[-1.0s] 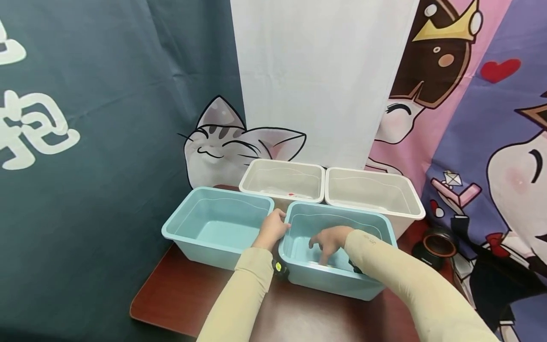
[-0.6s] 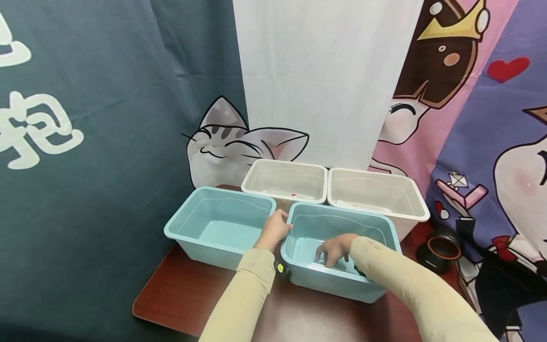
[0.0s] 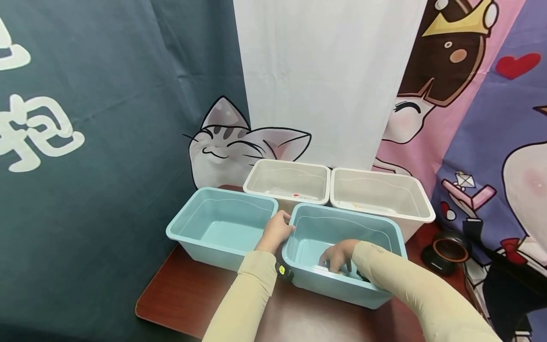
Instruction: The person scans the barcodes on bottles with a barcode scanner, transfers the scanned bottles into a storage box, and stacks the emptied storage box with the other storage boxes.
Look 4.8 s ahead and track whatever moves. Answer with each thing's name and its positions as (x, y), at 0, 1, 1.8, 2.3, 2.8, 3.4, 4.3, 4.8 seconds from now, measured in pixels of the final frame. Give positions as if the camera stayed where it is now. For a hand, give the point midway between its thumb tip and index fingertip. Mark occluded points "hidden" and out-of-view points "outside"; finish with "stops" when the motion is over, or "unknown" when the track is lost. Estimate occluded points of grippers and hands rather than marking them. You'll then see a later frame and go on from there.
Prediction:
clear plastic bottle with white label: (333, 271) (337, 262) (342, 249) (345, 243) (346, 238) (344, 238) (344, 236) (342, 229)
left hand: (292, 225) (291, 225) (292, 219) (305, 213) (318, 219) (323, 226) (323, 225) (319, 220)
right hand: (327, 278) (332, 263) (333, 249) (336, 241) (337, 238) (335, 239) (334, 225) (350, 206)

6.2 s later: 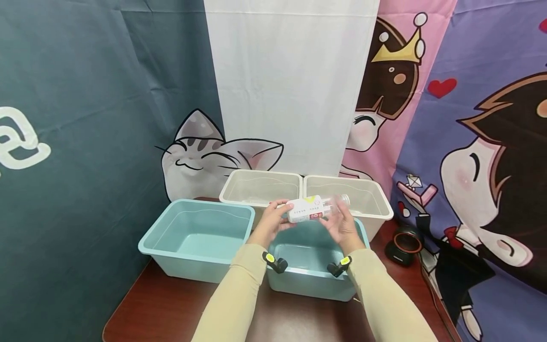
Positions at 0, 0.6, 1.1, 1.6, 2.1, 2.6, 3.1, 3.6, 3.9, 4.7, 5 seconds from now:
right hand: (335, 197) (325, 198) (323, 199) (323, 199) (325, 199) (323, 202) (324, 201) (326, 200) (323, 199) (314, 205) (314, 203)

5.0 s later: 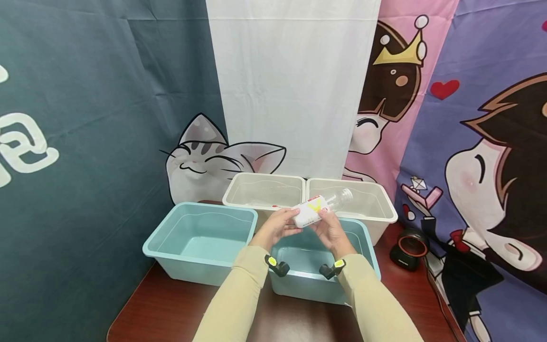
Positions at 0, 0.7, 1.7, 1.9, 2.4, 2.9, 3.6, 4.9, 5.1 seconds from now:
clear plastic bottle with white label: (320, 208) (339, 201) (383, 207) (392, 213) (409, 227) (414, 238) (419, 253) (426, 267) (425, 265)
left hand: (298, 212) (286, 210) (270, 228) stops
right hand: (316, 206) (336, 199) (379, 204) (390, 209) (408, 221) unknown

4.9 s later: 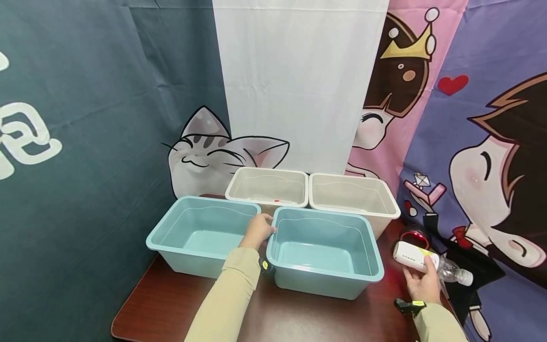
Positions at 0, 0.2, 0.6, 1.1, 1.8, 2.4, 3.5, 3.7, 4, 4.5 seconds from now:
clear plastic bottle with white label: (429, 263) (429, 261) (428, 248) (423, 232) (399, 211) (377, 205) (339, 204) stops
right hand: (429, 257) (429, 255) (428, 241) (422, 224) (398, 204) (376, 198) (362, 200) (365, 200) (373, 200) (386, 205)

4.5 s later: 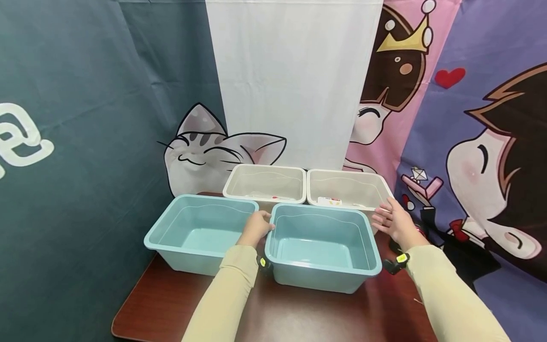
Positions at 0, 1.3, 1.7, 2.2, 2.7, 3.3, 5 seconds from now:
light blue plastic storage box: (321, 247) (321, 247) (322, 246) (325, 245) (327, 238) (322, 226) (277, 198)
left hand: (271, 222) (271, 222) (268, 210) (267, 209) (265, 200) (258, 186) (222, 153)
right hand: (383, 200) (376, 223) (376, 223) (380, 222) (386, 211) (390, 195) (348, 167)

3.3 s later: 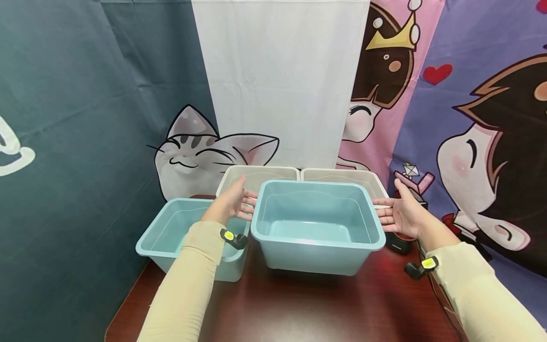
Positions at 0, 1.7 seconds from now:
light blue plastic storage box: (316, 225) (269, 199)
left hand: (250, 187) (212, 155)
right hand: (382, 192) (340, 165)

